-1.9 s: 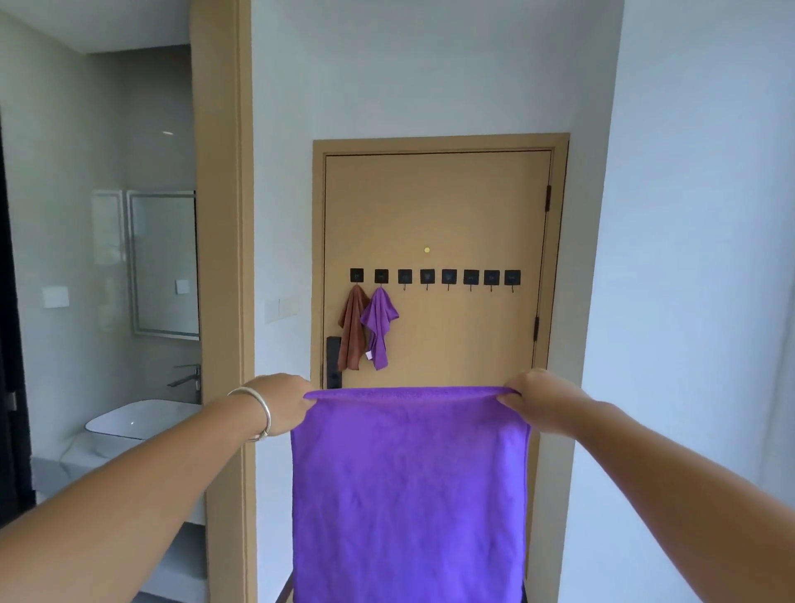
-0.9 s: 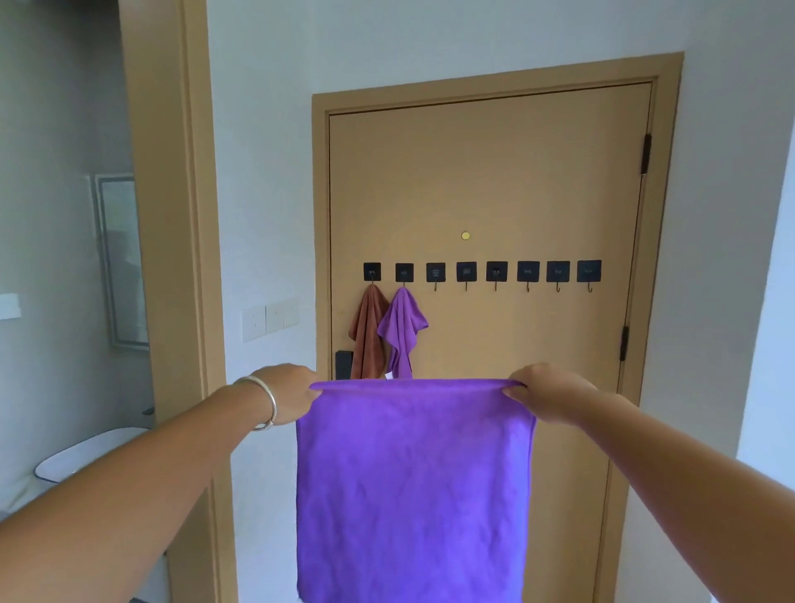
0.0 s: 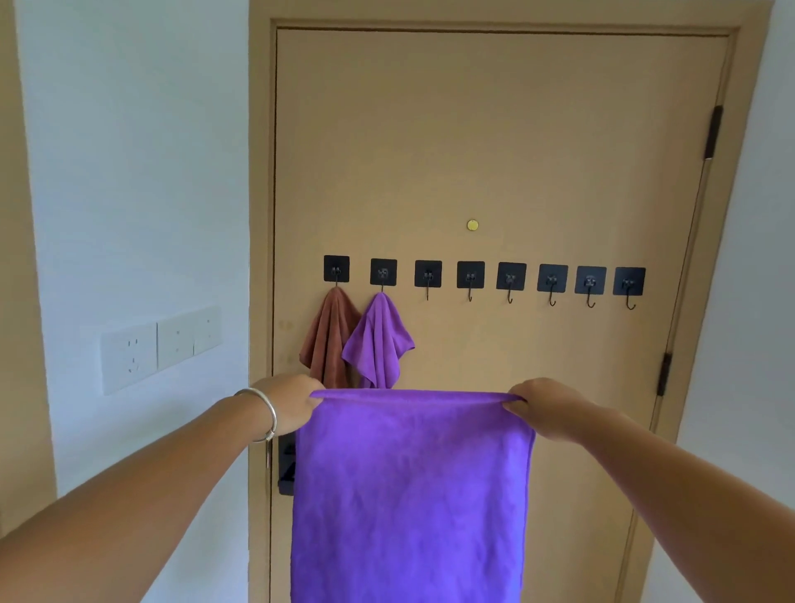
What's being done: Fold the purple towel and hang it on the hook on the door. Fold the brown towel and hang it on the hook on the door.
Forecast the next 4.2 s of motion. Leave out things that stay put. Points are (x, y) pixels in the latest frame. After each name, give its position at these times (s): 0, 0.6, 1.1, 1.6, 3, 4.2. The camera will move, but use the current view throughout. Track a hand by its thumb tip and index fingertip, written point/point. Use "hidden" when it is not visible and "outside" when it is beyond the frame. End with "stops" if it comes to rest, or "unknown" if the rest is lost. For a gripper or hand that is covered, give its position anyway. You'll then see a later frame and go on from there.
purple towel: (410, 504) (406, 419) (423, 371) (420, 355) (419, 347) hidden
left hand: (318, 393)/(312, 416) (341, 343)/(351, 348) (356, 301)/(385, 307) (382, 300)/(395, 291) (520, 372)/(530, 364) unknown
right hand: (507, 398)/(516, 412) (486, 353)/(479, 361) (489, 309)/(473, 314) (462, 302)/(456, 301) (597, 411)/(600, 393) unknown

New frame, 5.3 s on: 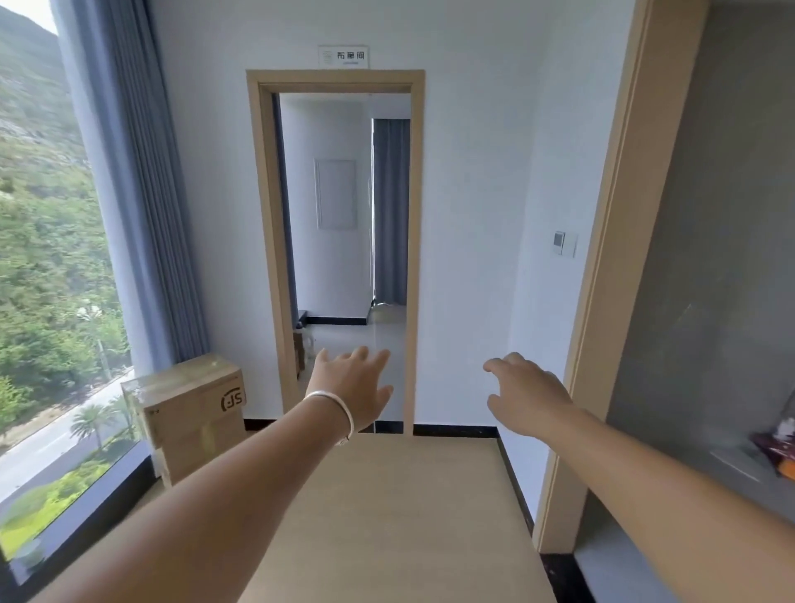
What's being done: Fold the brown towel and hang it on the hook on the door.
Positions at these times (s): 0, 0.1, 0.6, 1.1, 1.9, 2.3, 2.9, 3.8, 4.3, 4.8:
left hand: (391, 383)/(384, 350) (393, 375)/(385, 345) (432, 337)/(421, 315) (466, 312)/(456, 297) (453, 278)/(448, 268) (432, 276)/(426, 268) (384, 274)/(374, 267) (267, 295)/(251, 290) (229, 346)/(209, 344) (227, 410)/(210, 418)
right hand: (498, 387)/(485, 359) (498, 379)/(486, 352) (498, 334)/(491, 315) (518, 314)/(512, 300) (484, 279)/(481, 270) (458, 276)/(455, 268) (406, 268)/(399, 264) (287, 285)/(276, 279) (242, 328)/(228, 328) (230, 387)/(219, 393)

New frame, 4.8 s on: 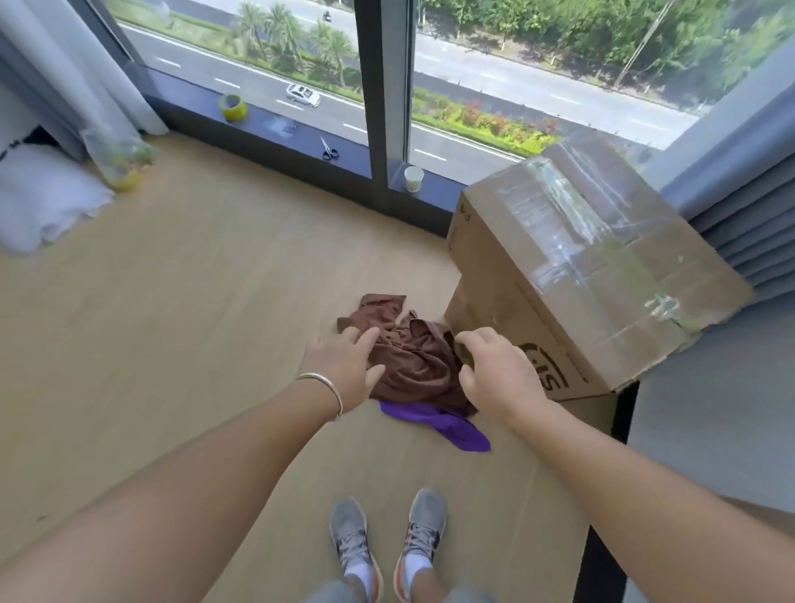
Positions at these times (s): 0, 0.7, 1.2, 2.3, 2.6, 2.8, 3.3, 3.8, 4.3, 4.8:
brown towel: (407, 353) (407, 353) (382, 348) (219, 366) (137, 397) (242, 425) (264, 463) (264, 463) (264, 463) (286, 460)
left hand: (383, 361)/(376, 324) (360, 377)/(356, 361) (348, 329)/(345, 316) (179, 342)/(175, 341) (179, 398)/(172, 407) (208, 443)/(201, 432) (224, 541)/(218, 531) (218, 496)/(212, 493) (208, 468)/(200, 465) (224, 449)/(209, 443)
right hand: (468, 365)/(458, 336) (397, 367)/(393, 352) (370, 334)/(377, 324) (260, 347)/(254, 323) (223, 380)/(217, 357) (254, 411)/(249, 391) (285, 475)/(278, 464) (263, 451)/(256, 444) (230, 448)/(222, 443) (260, 443)/(264, 441)

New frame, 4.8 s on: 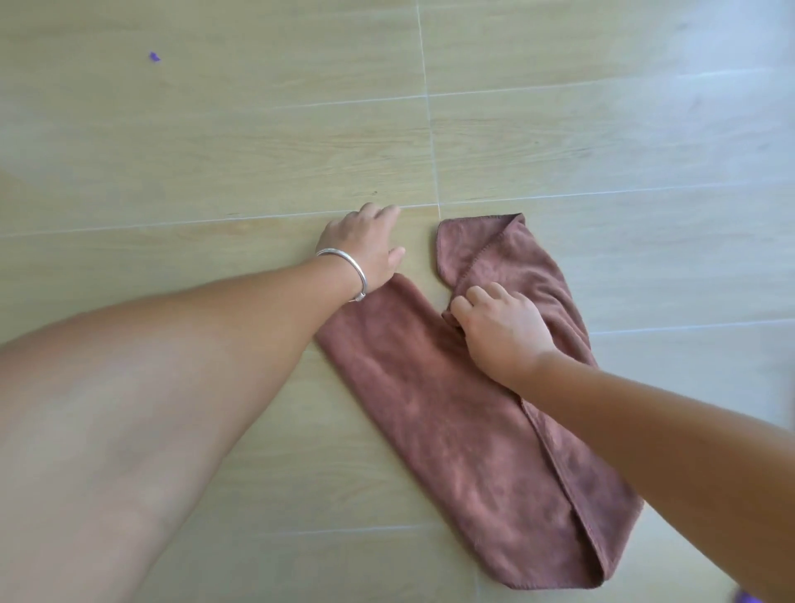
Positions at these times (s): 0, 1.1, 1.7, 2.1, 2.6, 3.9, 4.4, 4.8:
brown towel: (491, 416) (521, 240) hidden hidden hidden (364, 337) (359, 314) (357, 306)
left hand: (400, 246)/(392, 210) (296, 32)/(301, 62) unknown
right hand: (459, 313)/(461, 317) outside/(783, 125) unknown

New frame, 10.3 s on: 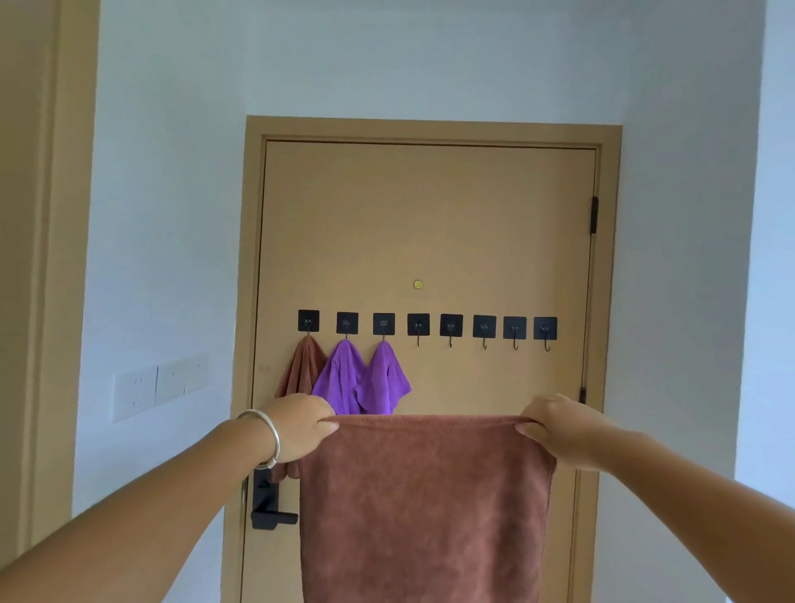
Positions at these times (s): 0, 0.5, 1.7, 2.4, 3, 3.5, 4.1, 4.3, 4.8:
brown towel: (425, 516) (424, 435) (416, 362) (420, 373) (421, 355) (421, 355) hidden hidden hidden
left hand: (336, 417)/(327, 434) (354, 387)/(343, 401) (386, 333)/(403, 323) (399, 388)/(401, 380) (461, 362)/(465, 361) (562, 406)/(568, 391) outside outside unknown
right hand: (513, 418)/(520, 437) (480, 384)/(483, 398) (454, 340)/(440, 332) (430, 388)/(426, 372) (510, 404)/(509, 398) (621, 445)/(632, 431) outside unknown

